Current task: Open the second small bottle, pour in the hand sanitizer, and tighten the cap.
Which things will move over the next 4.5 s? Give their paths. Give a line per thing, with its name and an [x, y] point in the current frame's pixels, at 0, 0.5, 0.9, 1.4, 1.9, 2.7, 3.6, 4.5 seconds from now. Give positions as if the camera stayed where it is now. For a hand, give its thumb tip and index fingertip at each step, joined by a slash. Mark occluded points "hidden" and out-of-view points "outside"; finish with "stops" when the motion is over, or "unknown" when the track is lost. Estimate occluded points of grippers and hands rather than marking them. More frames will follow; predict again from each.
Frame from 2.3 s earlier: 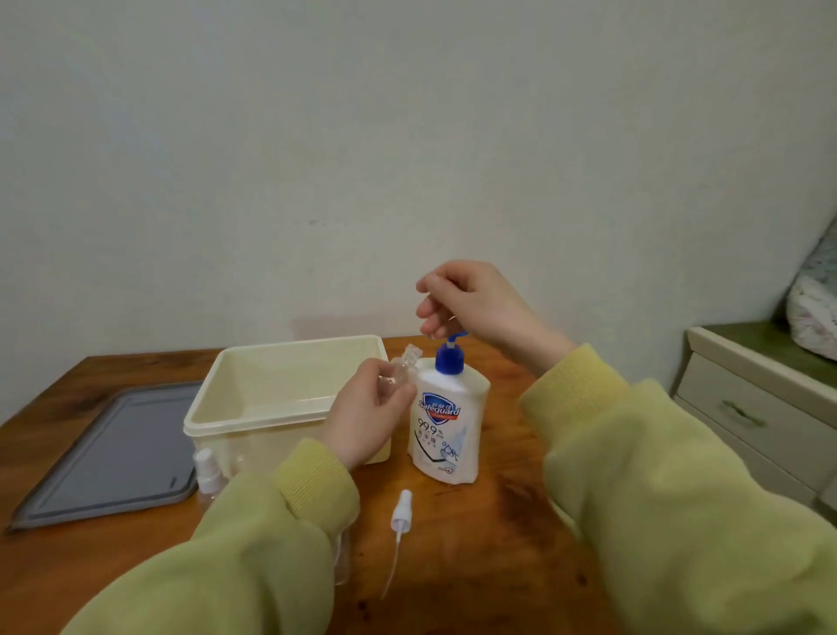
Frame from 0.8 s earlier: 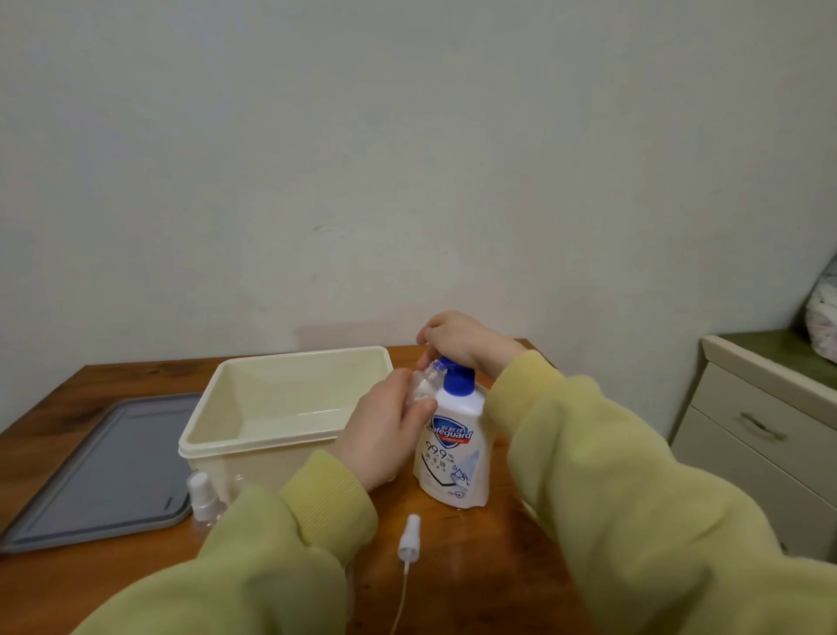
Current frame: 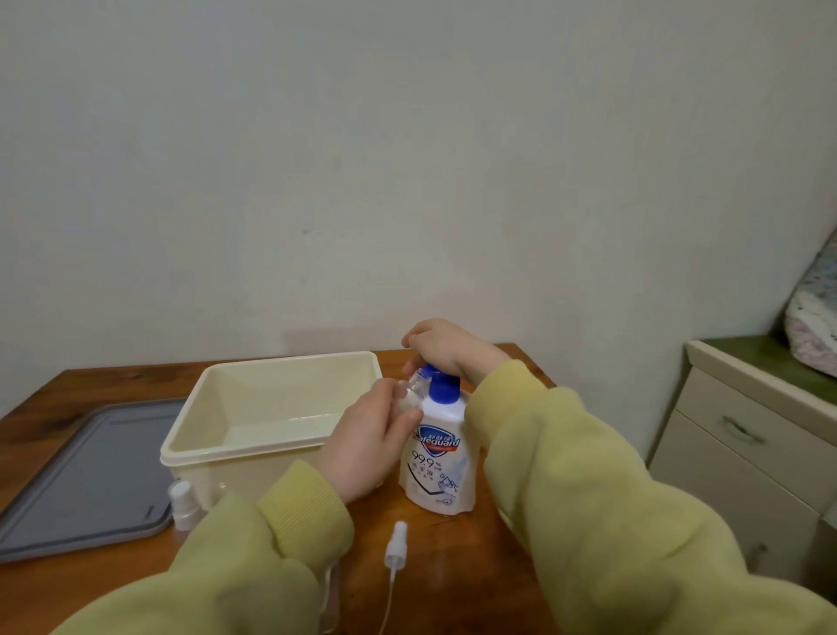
left hand: [420, 393]/[412, 376] [418, 386]/[409, 371] [415, 386]/[409, 370] [417, 392]/[409, 374] [415, 392]/[409, 375] [413, 386]/[407, 364] [414, 378]/[406, 354] [412, 377]/[403, 347]
right hand: [413, 347]/[406, 351] [413, 337]/[409, 339] [421, 331]/[414, 340] [419, 335]/[412, 345] [419, 339]/[413, 353] [416, 333]/[411, 337] stops

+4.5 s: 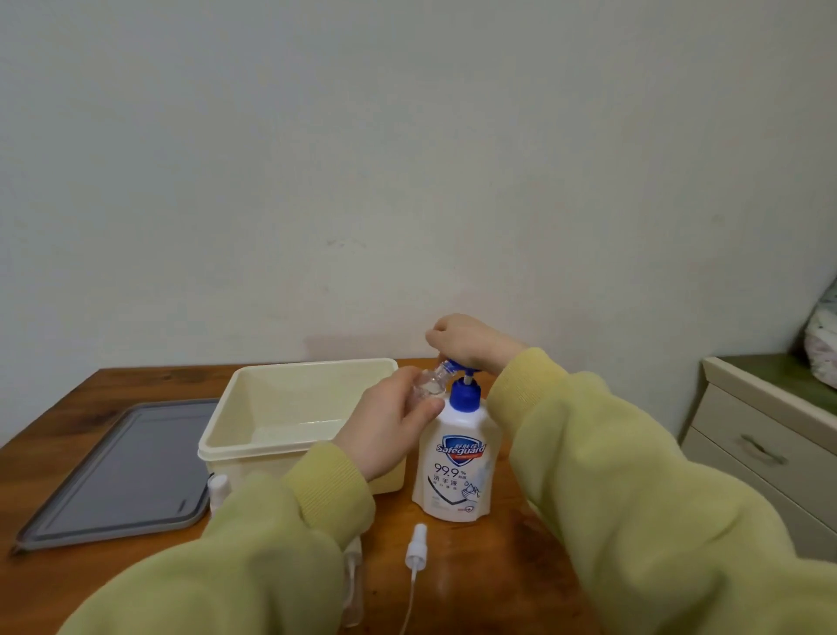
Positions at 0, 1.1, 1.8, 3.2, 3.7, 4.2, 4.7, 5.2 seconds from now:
small clear bottle: [428, 389] [425, 404] [424, 395] [423, 408] [398, 410] [383, 458] [367, 468] [361, 475]
left hand: [437, 382]/[428, 353] [436, 402]/[428, 376] [436, 393]/[426, 363] [442, 416]/[429, 386] [423, 420]/[404, 388] [410, 468]/[389, 429] [392, 477]/[367, 439] [386, 485]/[365, 449]
right hand: [435, 338]/[433, 360] [435, 351]/[430, 361] [431, 342]/[429, 356] [420, 345]/[414, 354] [443, 312]/[431, 318] [429, 344]/[416, 355] [401, 537]/[433, 544] [393, 548]/[425, 545]

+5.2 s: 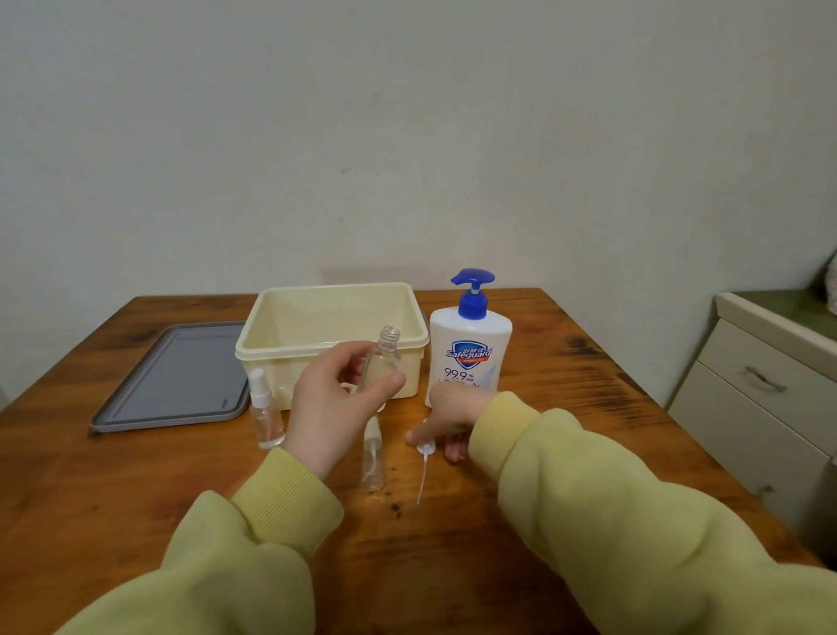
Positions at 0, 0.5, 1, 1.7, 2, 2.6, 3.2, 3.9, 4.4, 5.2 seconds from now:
small clear bottle: [381, 363] [376, 366] [373, 354] [352, 334] [355, 335] [344, 325] [336, 329] [342, 329] [334, 309] [344, 322]
white spray cap with tube: [426, 445] [424, 433] [414, 350] [402, 206] [389, 183] [345, 261] [347, 278] [352, 279] [347, 258] [355, 269]
left hand: [403, 371]/[383, 341] [399, 376]/[381, 345] [397, 364]/[378, 334] [377, 340]/[355, 311] [377, 339]/[355, 311] [366, 332]/[348, 304] [363, 327]/[351, 301] [369, 328]/[358, 299] [365, 310]/[350, 280] [375, 322]/[362, 295]
right hand: [409, 436]/[437, 433] [421, 437]/[433, 437] [405, 353]/[413, 365] [389, 203]/[387, 220] [376, 184]/[371, 196] [333, 264]/[333, 269] [345, 284]/[329, 283] [351, 284]/[333, 286] [353, 277]/[350, 253] [345, 275]/[334, 249]

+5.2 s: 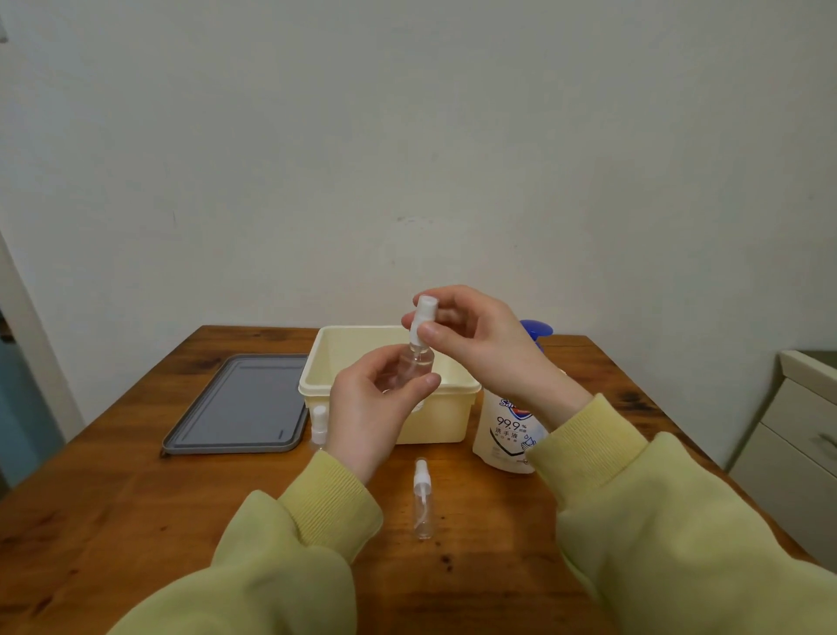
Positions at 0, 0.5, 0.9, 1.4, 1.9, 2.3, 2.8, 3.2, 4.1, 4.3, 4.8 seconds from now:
small clear bottle: [413, 371] [420, 374] [422, 368] [422, 370] [424, 375] [422, 373] [424, 371] [424, 371] [414, 374] [410, 378] [382, 444]
white spray cap with tube: [424, 319] [433, 321] [427, 312] [432, 315] [440, 321] [436, 320] [432, 320] [431, 320] [428, 323] [429, 327] [383, 400]
left hand: [441, 372]/[432, 346] [446, 372]/[438, 359] [445, 366]/[432, 341] [447, 368]/[435, 345] [450, 373]/[438, 356] [448, 370]/[435, 347] [446, 370]/[430, 344] [448, 371]/[429, 344] [438, 372]/[438, 348] [436, 369]/[431, 360] [398, 443]/[391, 413]
right hand: [416, 326]/[409, 302] [392, 329]/[428, 312] [414, 324]/[417, 300] [405, 331]/[423, 309] [398, 325]/[424, 307] [403, 326]/[423, 304] [415, 323]/[414, 298] [421, 325]/[411, 311] [411, 335]/[412, 324] [409, 336]/[413, 326] [440, 350]/[442, 334]

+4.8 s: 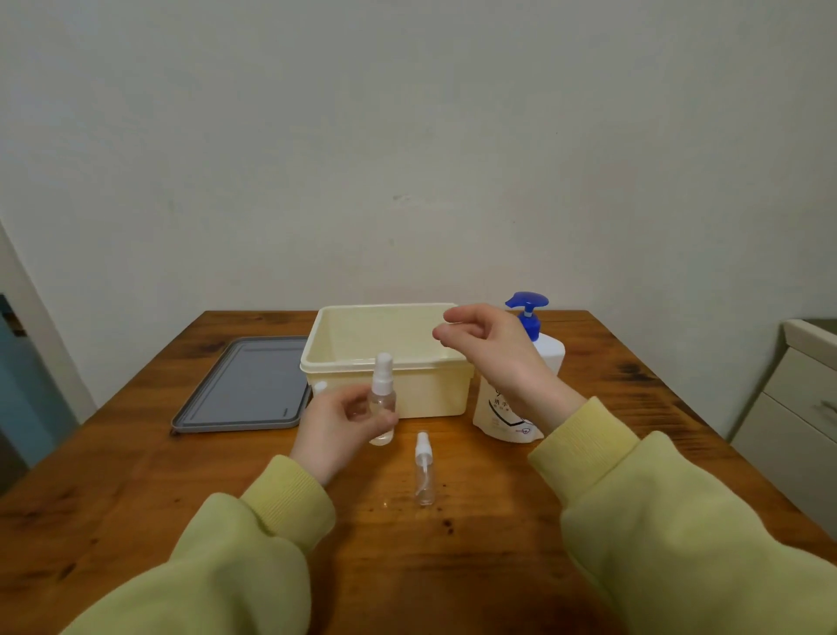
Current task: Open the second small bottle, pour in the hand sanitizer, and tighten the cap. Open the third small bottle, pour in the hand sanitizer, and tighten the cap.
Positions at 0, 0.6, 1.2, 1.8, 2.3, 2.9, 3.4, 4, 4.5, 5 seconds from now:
small clear bottle: [382, 416] [367, 431] [368, 437] [366, 429] stops
white spray cap with tube: [382, 373] [365, 392] [366, 403] [365, 399] stops
small slim clear bottle: [424, 484] [424, 484] [424, 484] [424, 484] [427, 486] [422, 401] [424, 372] [421, 372] [421, 373] [412, 367]
white spray cap with tube: [424, 448] [424, 448] [424, 448] [424, 448] [427, 447] [435, 371] [457, 341] [452, 338] [453, 336] [501, 287]
left hand: [397, 415]/[390, 386] [380, 423]/[369, 410] [381, 431]/[367, 415] [400, 385]/[380, 349] [457, 461]/[415, 456] [445, 386]/[418, 390] [443, 365]/[423, 357] [441, 364]/[429, 356] [440, 365]/[425, 356] [423, 358]/[411, 354]
right hand: [436, 323]/[439, 308] [446, 346]/[443, 332] [441, 351]/[438, 337] [442, 352]/[439, 341] [456, 361]/[454, 348] [470, 340]/[464, 357] [420, 335]/[438, 359] [427, 345]/[428, 329] [418, 338]/[428, 332] [478, 290]/[484, 283]

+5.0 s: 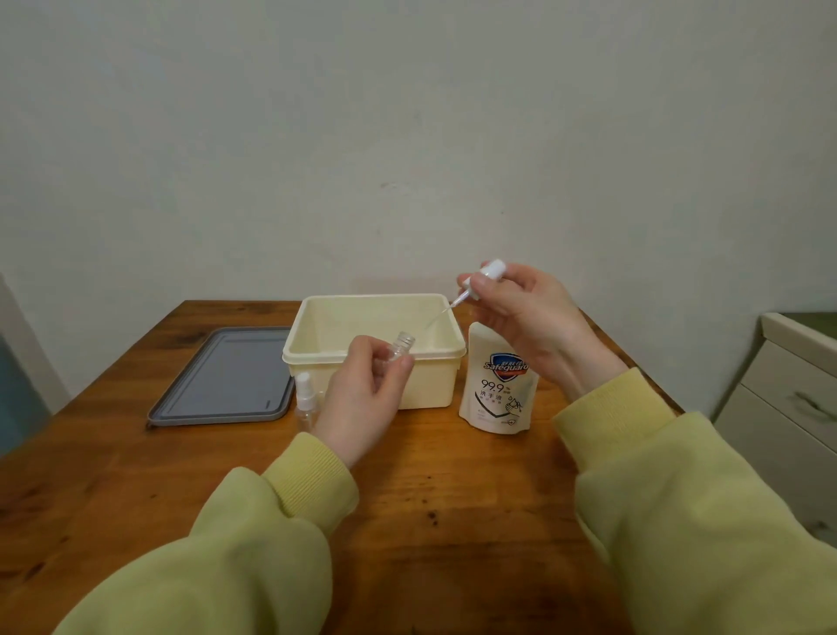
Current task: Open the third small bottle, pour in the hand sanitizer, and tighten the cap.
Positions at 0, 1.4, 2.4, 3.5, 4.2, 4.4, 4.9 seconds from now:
small slim clear bottle: [396, 356] [409, 353] [484, 308] [479, 310] [480, 303] [479, 314] [482, 302]
white spray cap with tube: [488, 275] [446, 443] stops
left hand: [408, 348]/[397, 344] [421, 354]/[406, 342] [493, 314]/[480, 302] [480, 310]/[479, 284] [483, 307]/[478, 282] [484, 316]/[474, 292] [483, 304]/[478, 280]
right hand: [465, 279]/[471, 271] [453, 393]/[457, 398] [487, 264]/[477, 272] [487, 282]/[467, 290] [486, 277]/[466, 287] [484, 291]/[471, 302] [486, 278]/[465, 287]

